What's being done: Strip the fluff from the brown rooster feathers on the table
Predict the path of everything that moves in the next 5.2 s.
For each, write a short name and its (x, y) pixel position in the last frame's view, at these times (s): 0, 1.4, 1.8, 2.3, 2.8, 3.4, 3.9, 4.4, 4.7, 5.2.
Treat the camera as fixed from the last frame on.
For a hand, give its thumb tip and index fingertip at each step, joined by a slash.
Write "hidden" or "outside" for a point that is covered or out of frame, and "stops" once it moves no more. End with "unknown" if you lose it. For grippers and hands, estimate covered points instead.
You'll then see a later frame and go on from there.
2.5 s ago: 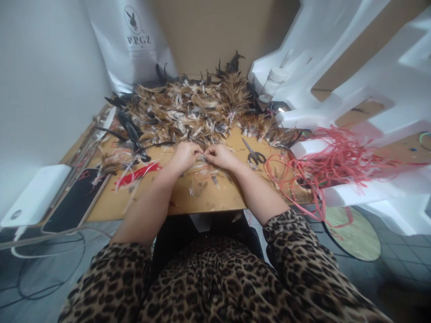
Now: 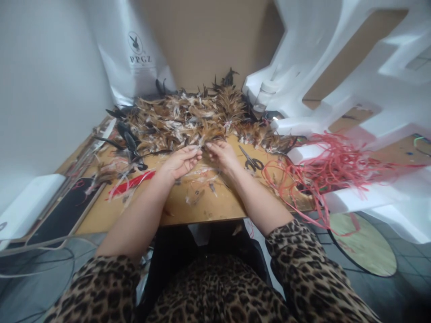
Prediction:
fan-shaped bunch of brown feathers: (203, 140) (204, 143) (202, 142) (201, 142) (204, 141) (200, 141) (198, 139) (198, 139) (199, 139) (265, 120)
left hand: (199, 152)/(197, 148) (203, 154)/(198, 151) (202, 153)/(197, 152) (202, 152)/(199, 150) (207, 157)/(203, 155) (205, 155)/(200, 153) (202, 152)/(199, 151) (200, 150)/(196, 148) (201, 151)/(197, 148) (196, 148)/(194, 146)
right hand: (207, 143)/(209, 149) (203, 151)/(206, 152) (203, 151)/(205, 154) (203, 149)/(205, 149) (204, 147)/(207, 148) (202, 151)/(206, 152) (202, 151)/(206, 153) (200, 153)/(203, 154) (198, 153)/(205, 155) (259, 130)/(261, 136)

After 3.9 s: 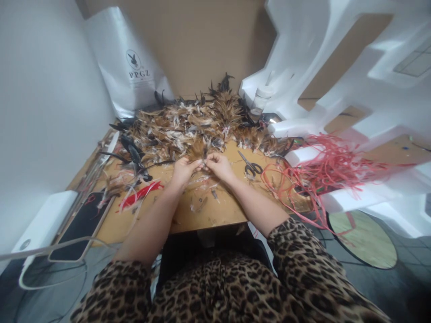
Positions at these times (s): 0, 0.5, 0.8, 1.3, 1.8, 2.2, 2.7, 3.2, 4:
fan-shaped bunch of brown feathers: (198, 150) (198, 149) (199, 150) (261, 128) (266, 140) (266, 140) hidden hidden hidden
small bunch of brown feathers with pale fluff: hidden hidden hidden hidden hidden (195, 149) (188, 148) (185, 150) (194, 154)
left hand: (203, 162)/(199, 160) (201, 160)/(197, 158) (202, 161)/(198, 158) (197, 158)/(195, 155) (197, 159)/(196, 156) (192, 156)/(192, 154) (184, 152)/(185, 152) (182, 151)/(183, 152) (193, 157)/(196, 160)
right hand: (203, 161)/(206, 162) (201, 163)/(204, 164) (199, 164)/(205, 164) (255, 137)/(258, 143) (266, 149)/(265, 152) (269, 149)/(266, 148) (227, 150)/(225, 151) (195, 159)/(199, 160) (194, 153)/(198, 154)

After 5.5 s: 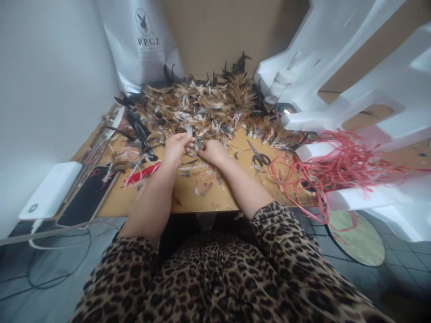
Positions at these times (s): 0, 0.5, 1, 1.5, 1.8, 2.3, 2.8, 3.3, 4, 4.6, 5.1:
small bunch of brown feathers with pale fluff: (191, 132) (193, 133) (196, 134) (195, 132) (198, 134) (200, 135) (200, 134) (202, 134) (198, 133) stops
left hand: (193, 135)/(192, 136) (194, 136)/(193, 137) (198, 138)/(197, 138) (193, 134)/(193, 135) (197, 138)/(197, 138) (200, 141)/(200, 141) (201, 140)/(201, 141) (202, 141)/(202, 141) (199, 140)/(199, 139) stops
right hand: (201, 151)/(203, 151) (203, 140)/(204, 141) (201, 138)/(202, 143) (202, 140)/(203, 141) (203, 135)/(205, 136) (201, 139)/(203, 139) (200, 140)/(203, 144) (203, 139)/(204, 139) (200, 138)/(205, 140) stops

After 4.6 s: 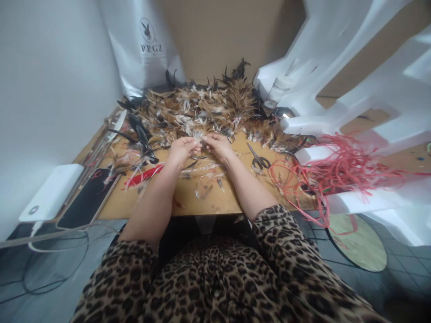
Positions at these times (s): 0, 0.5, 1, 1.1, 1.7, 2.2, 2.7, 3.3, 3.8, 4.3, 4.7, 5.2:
small bunch of brown feathers with pale fluff: (199, 135) (198, 136) (199, 137) (199, 137) (198, 138) (199, 137) (178, 127) (179, 129) (186, 132) (196, 138) (190, 133) (193, 135)
left hand: (199, 142)/(197, 142) (200, 143)/(199, 143) (203, 146)/(202, 145) (202, 146)/(202, 146) (204, 147)/(203, 148) (203, 145)/(200, 146) (183, 132)/(182, 134) (184, 133)/(182, 134) (192, 140)/(190, 141) (199, 148)/(198, 148) (194, 139)/(193, 139) (196, 143)/(196, 143)
right hand: (203, 138)/(205, 140) (202, 139)/(204, 142) (203, 140)/(203, 141) (202, 140)/(203, 140) (200, 141)/(204, 144) (201, 139)/(202, 141) (201, 146)/(200, 147) (203, 144)/(204, 144) (214, 143)/(215, 142) (214, 138)/(217, 141) (202, 136)/(202, 138) (202, 137)/(207, 142)

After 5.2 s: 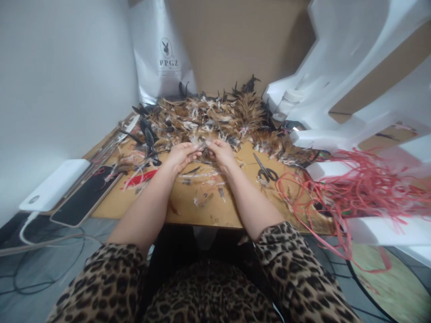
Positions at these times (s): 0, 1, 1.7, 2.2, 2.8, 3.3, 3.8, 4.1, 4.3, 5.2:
right hand: (206, 141)/(211, 148) (205, 147)/(206, 150) (209, 157)/(209, 160) (210, 157)/(210, 159) (203, 146)/(205, 146) (201, 145)/(202, 145) (204, 143)/(204, 145) (204, 143)/(205, 146) (202, 144)/(205, 146) (202, 143)/(208, 149)

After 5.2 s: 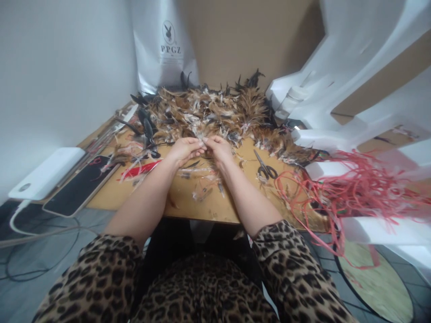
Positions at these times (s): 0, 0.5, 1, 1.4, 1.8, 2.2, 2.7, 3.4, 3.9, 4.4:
small bunch of brown feathers with pale fluff: (200, 134) (199, 133) (190, 128) (189, 128) (193, 128) (197, 132) (198, 131) (199, 133) (181, 121) (180, 123)
left hand: (204, 144)/(204, 145) (206, 146)/(204, 147) (193, 132)/(191, 135) (193, 132)/(191, 134) (197, 137)/(197, 137) (200, 140)/(200, 140) (202, 138)/(199, 140) (202, 142)/(203, 141) (187, 129)/(185, 130) (187, 129)/(186, 131)
right hand: (203, 137)/(209, 143) (202, 138)/(205, 142) (209, 145)/(209, 146) (204, 148)/(204, 151) (220, 137)/(221, 137) (216, 141)/(218, 141) (204, 136)/(206, 138) (204, 137)/(205, 138) (210, 135)/(209, 136) (201, 139)/(198, 138)

